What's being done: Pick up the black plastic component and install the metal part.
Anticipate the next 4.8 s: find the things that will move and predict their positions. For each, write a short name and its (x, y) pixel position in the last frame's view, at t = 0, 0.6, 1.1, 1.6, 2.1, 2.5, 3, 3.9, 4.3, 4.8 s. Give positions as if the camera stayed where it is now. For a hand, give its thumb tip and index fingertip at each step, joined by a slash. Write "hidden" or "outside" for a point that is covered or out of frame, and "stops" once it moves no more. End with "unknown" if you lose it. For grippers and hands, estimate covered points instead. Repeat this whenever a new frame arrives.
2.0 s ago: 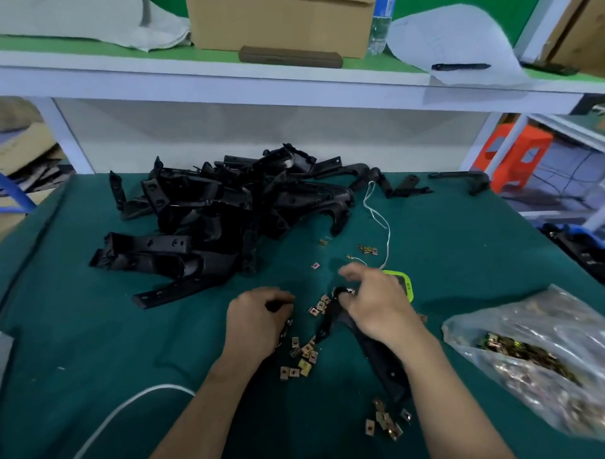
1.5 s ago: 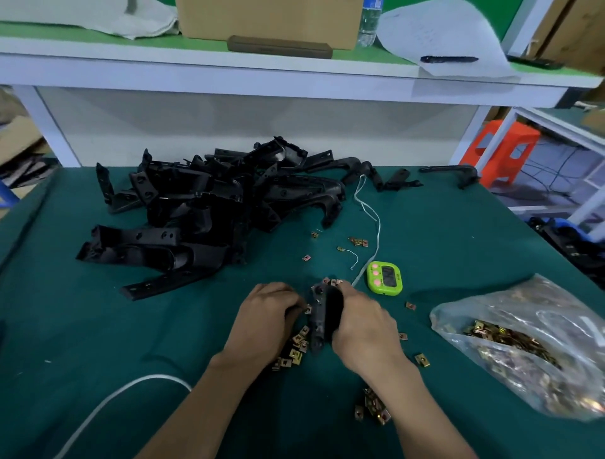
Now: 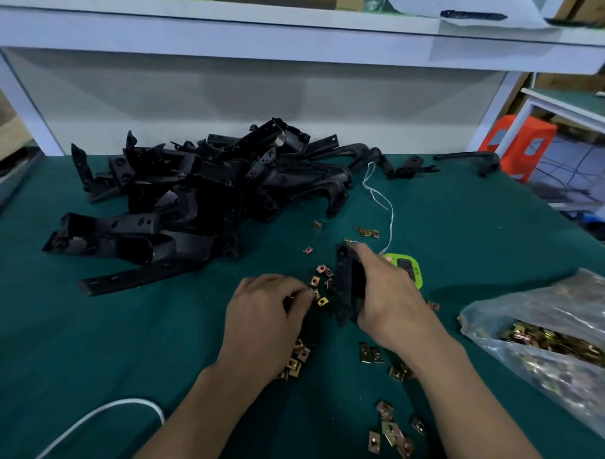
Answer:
black plastic bracket: (352, 284) (348, 288) (367, 289) (368, 267) (335, 295) (336, 298) (326, 301) (332, 295) (345, 285) (347, 283)
small brass clip nut: hidden hidden (329, 290) (305, 288) (314, 286) (313, 290) (309, 287) (321, 277) (338, 267) (340, 265)
left hand: (307, 294)/(307, 296) (277, 286)/(282, 265) (306, 293)/(308, 274) (310, 296)/(308, 280) (308, 280)/(320, 291) (307, 282)/(318, 291) (298, 276)/(309, 291) (303, 277)/(303, 293) (300, 324)/(313, 323) (274, 322)/(294, 324)
right hand: (349, 303)/(343, 251) (331, 315)/(341, 276) (329, 293)/(336, 276) (347, 285)/(355, 273) (357, 302)/(345, 279) (356, 304)/(334, 274) (354, 306)/(326, 276) (342, 299)/(331, 273) (346, 288)/(344, 274) (346, 287)/(342, 267)

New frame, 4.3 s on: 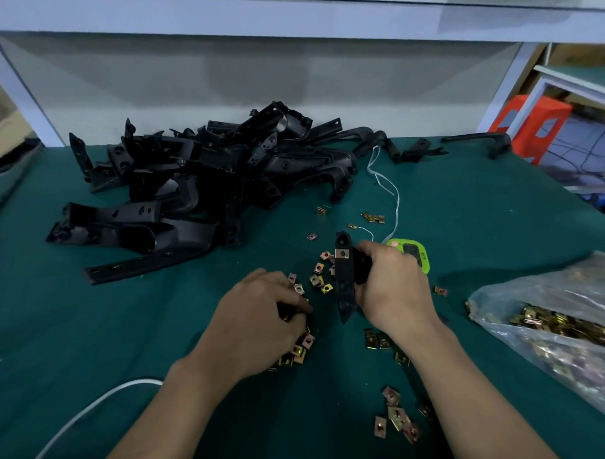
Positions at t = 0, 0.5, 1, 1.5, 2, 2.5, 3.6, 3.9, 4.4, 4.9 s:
black plastic bracket: (350, 272) (352, 270) (352, 271) (347, 274) (341, 277) (337, 277) (336, 277) (337, 280) (330, 284) (318, 274)
small brass clip nut: (342, 254) (344, 252) (344, 252) (340, 255) (332, 259) (328, 260) (326, 261) (326, 263) (314, 271) (303, 268)
small brass clip nut: hidden hidden hidden (292, 280) (300, 293) (308, 293) (316, 293) (322, 302) hidden hidden
left hand: (304, 311)/(317, 310) (278, 309)/(298, 311) (284, 312)/(292, 303) (303, 285)/(296, 270) (295, 273)/(303, 268) (321, 307)/(317, 272) (310, 293)/(324, 266) (319, 303)/(333, 274) (323, 302)/(341, 286) (310, 306)/(297, 236)
right hand: (350, 275)/(348, 260) (351, 273)/(347, 253) (351, 275)/(350, 265) (347, 280)/(344, 261) (343, 284)/(339, 259) (347, 286)/(339, 264) (359, 281)/(344, 262) (367, 278)/(344, 261) (356, 288)/(345, 273) (336, 288)/(339, 268)

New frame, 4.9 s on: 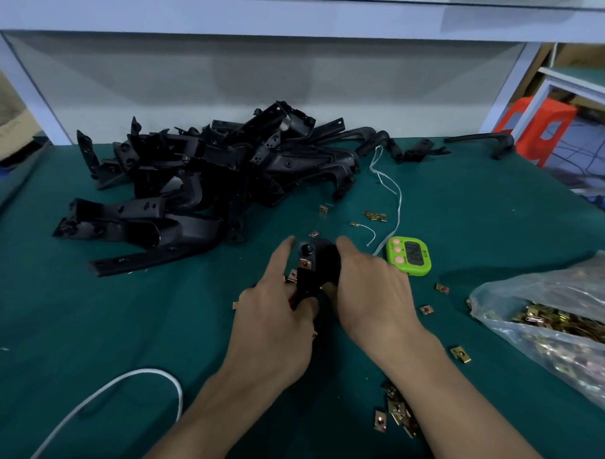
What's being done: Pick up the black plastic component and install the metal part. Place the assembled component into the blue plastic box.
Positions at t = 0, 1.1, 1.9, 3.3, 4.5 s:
black plastic bracket: (320, 270) outside hidden hidden hidden
small brass clip nut: (305, 263) outside hidden hidden hidden
pile of black plastic brackets: (208, 181) (208, 181) (208, 181) (204, 161) (231, 170)
left hand: (311, 301)/(299, 232) outside outside (214, 204)/(162, 187) (291, 235)/(295, 224)
right hand: (337, 284)/(341, 264) outside outside (268, 215)/(257, 201) (353, 252)/(368, 235)

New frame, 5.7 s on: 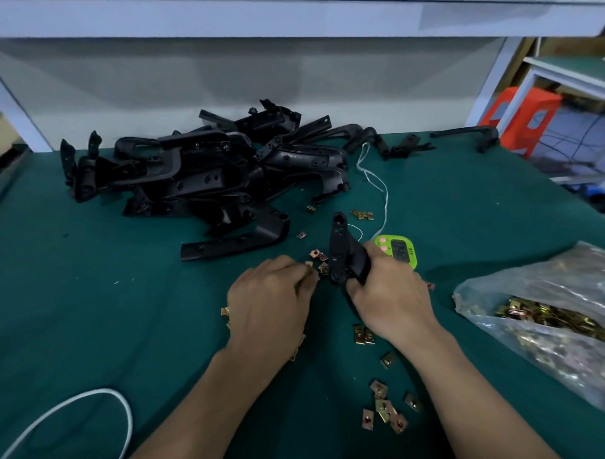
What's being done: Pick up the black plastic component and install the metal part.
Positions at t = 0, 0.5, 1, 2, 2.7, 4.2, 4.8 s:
black plastic bracket: (348, 256) (345, 259) (329, 270) (328, 272) (329, 271) (384, 266) (380, 271)
small brass clip nut: (309, 265) hidden hidden (290, 266) (296, 270) (365, 246) (360, 253)
left hand: (312, 277)/(312, 280) (279, 266)/(292, 264) (289, 260)/(290, 265) (281, 252)/(289, 272) (310, 273)/(304, 270) (300, 293)/(309, 281) (375, 346)/(379, 332)
right hand: (350, 277)/(356, 263) (348, 279)/(351, 261) (334, 289)/(344, 273) (333, 290)/(337, 269) (335, 288)/(341, 268) (394, 285)/(405, 273) (401, 296)/(407, 283)

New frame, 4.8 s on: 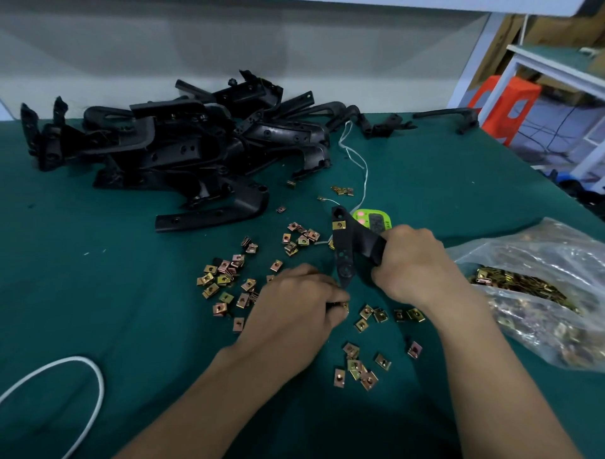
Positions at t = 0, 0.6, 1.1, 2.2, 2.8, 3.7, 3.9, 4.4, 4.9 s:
black plastic bracket: (357, 243) (325, 244) (345, 245) (340, 243) (341, 244) (325, 245) stops
small brass clip nut: (338, 225) (318, 210) (347, 191) (345, 195) (346, 184) (308, 231) stops
small brass clip nut: (344, 307) (322, 285) (302, 266) (307, 282) (294, 252) (293, 258) (294, 252) (299, 262) (304, 263)
left hand: (349, 311)/(353, 299) (288, 261)/(302, 256) (290, 257)/(294, 250) (299, 281)/(307, 281) (282, 243)/(287, 236) (287, 263)/(296, 251) (287, 250)/(300, 252) (292, 248)/(299, 270) (294, 252)/(303, 267)
right hand: (377, 267)/(382, 254) (304, 271)/(315, 268) (304, 274)/(311, 274) (310, 294)/(326, 292) (302, 267)/(311, 272) (337, 260)/(339, 259) (337, 259)/(340, 256) (339, 261)/(341, 261) (335, 260)/(335, 253)

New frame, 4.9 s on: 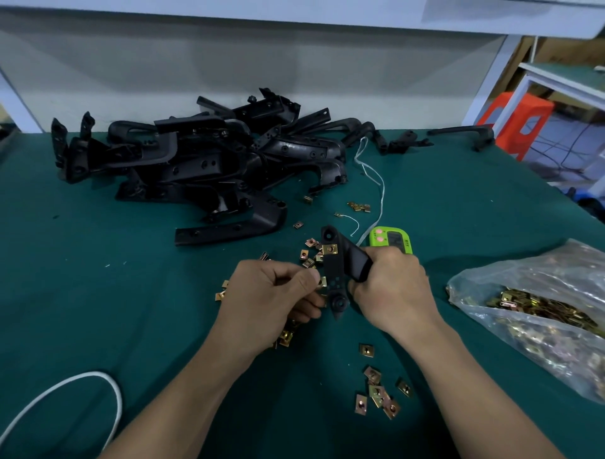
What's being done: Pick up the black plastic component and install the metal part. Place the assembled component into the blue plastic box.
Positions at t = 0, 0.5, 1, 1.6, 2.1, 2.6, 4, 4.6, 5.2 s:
black plastic bracket: (346, 262) (343, 260) (339, 260) (333, 258) (358, 236) outside hidden hidden hidden
black plastic bracket: (313, 150) (313, 150) (313, 150) (313, 150) (313, 150) (313, 150) (313, 150) (306, 145) (366, 205)
small brass clip nut: (330, 249) (326, 246) (320, 248) (312, 250) (328, 213) outside hidden hidden hidden
left hand: (315, 271)/(325, 286) (311, 267)/(321, 284) (307, 267)/(323, 274) (328, 277)/(322, 314) (330, 246)/(328, 269) outside (345, 189)/(361, 188) (297, 269)/(302, 261) (278, 253)/(291, 251)
right hand: (354, 278)/(354, 271) (348, 276)/(352, 266) (361, 276)/(357, 270) (344, 277)/(348, 270) (362, 264)/(376, 269) outside (391, 210)/(394, 198) (301, 183)/(313, 158) (326, 208)/(320, 201)

